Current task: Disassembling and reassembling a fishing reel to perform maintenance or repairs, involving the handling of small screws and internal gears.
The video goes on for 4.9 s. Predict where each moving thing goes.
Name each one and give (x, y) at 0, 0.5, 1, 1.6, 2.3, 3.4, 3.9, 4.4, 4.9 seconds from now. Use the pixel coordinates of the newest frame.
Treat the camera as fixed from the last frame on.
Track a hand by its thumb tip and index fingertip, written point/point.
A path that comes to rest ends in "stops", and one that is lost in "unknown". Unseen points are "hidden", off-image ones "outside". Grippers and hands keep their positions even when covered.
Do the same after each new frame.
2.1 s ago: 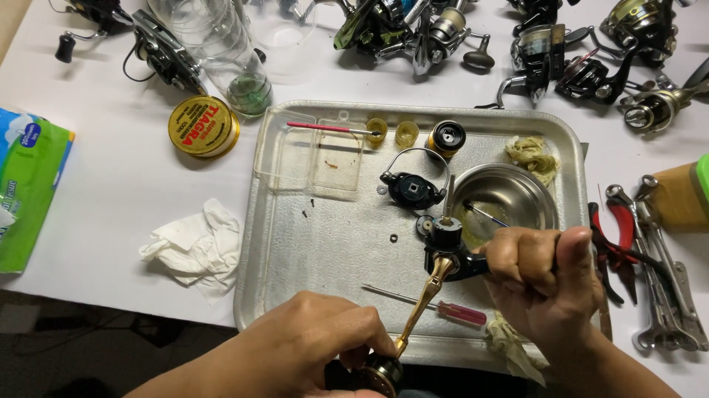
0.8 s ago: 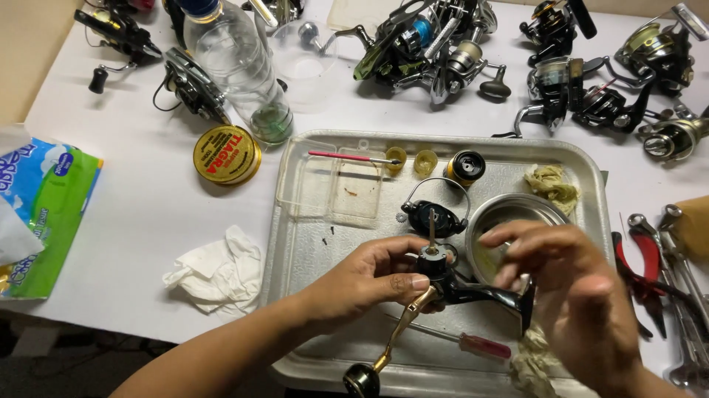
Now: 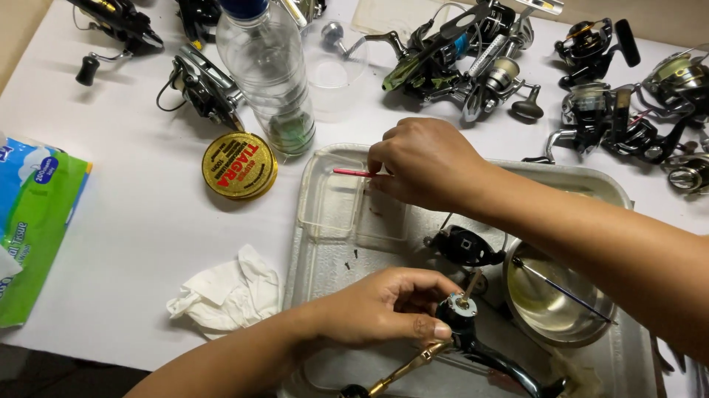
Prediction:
black fishing reel body with gold handle: (461, 332) (457, 318) (451, 302) (454, 308) (455, 312) stops
red-handled small brush: (374, 175) (437, 140) (467, 143) (604, 321) (549, 337) (543, 337) (545, 331) (616, 227) (424, 126)
left hand: (448, 333)/(467, 311) (443, 318)/(458, 297) (443, 303)/(449, 287) (449, 316)/(446, 295) (450, 320)/(447, 295) (449, 322)/(447, 295) (448, 324)/(447, 297) (448, 323)/(451, 298) (443, 318)/(449, 302)
right hand: (379, 179)/(376, 173) (432, 147)/(437, 141) (464, 147)/(468, 142) (586, 312)/(599, 312) (545, 349)/(547, 345) (538, 355)/(546, 341) (539, 341)/(547, 327) (597, 231)/(633, 218) (426, 137)/(412, 124)

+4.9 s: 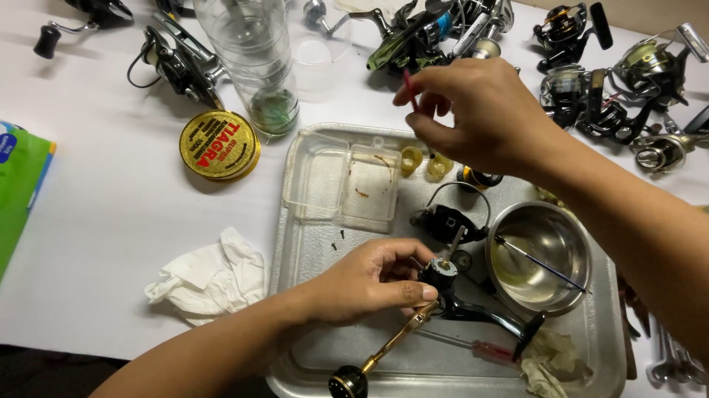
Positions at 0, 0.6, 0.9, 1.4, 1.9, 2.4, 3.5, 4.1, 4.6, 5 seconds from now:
black fishing reel body with gold handle: (442, 293) (439, 283) (433, 266) (479, 289) (525, 313) (527, 315) (555, 262) (511, 280) (512, 291) (513, 296)
red-handled small brush: (413, 102) (371, 153) (391, 196) (391, 196) (385, 194) (378, 164) (380, 170) stops
left hand: (433, 295)/(438, 280) (430, 281)/(440, 265) (423, 263)/(431, 250) (441, 267)/(449, 249) (377, 195)/(375, 186) (375, 171)/(379, 153) (469, 340)/(460, 294) (426, 354)/(413, 329) (399, 295)/(394, 276) (434, 355)/(420, 321)
right hand: (413, 116)/(400, 103) (391, 136)/(381, 119) (556, 177)/(517, 184) (557, 322)/(532, 347) (627, 360)/(584, 378) (632, 365)/(585, 382) (649, 307)/(606, 319) (599, 353)/(555, 363) (597, 366)/(554, 381) (569, 369)/(539, 381)

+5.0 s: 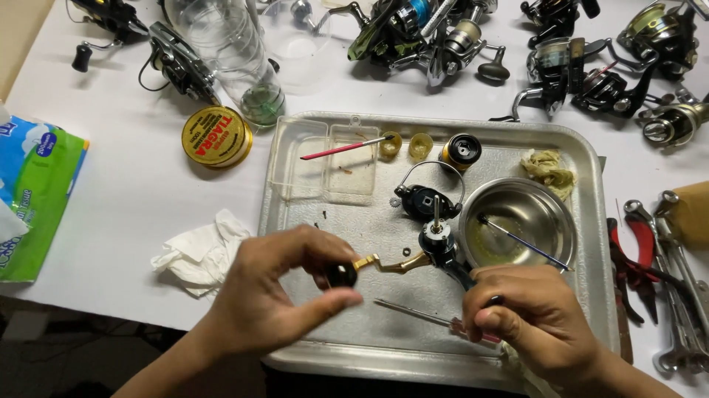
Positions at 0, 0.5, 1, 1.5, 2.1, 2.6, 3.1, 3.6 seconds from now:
black fishing reel body with gold handle: (439, 250) (438, 245) (428, 253) (425, 260) (425, 263) (426, 262) (424, 266) (417, 272)
left hand: (361, 302)/(350, 272) (374, 348)/(373, 322) (344, 283)/(338, 270) (335, 267)/(332, 256) (337, 270)/(331, 259) (341, 272)/(336, 261) (346, 284)/(339, 262) (397, 306)/(387, 284)
right hand: (481, 313)/(470, 334) (484, 322)/(471, 337) (458, 332)/(453, 337) (457, 347)/(454, 353) (460, 351)/(455, 356) (459, 350)/(455, 356) (459, 351)/(458, 357) (458, 347)/(454, 366)

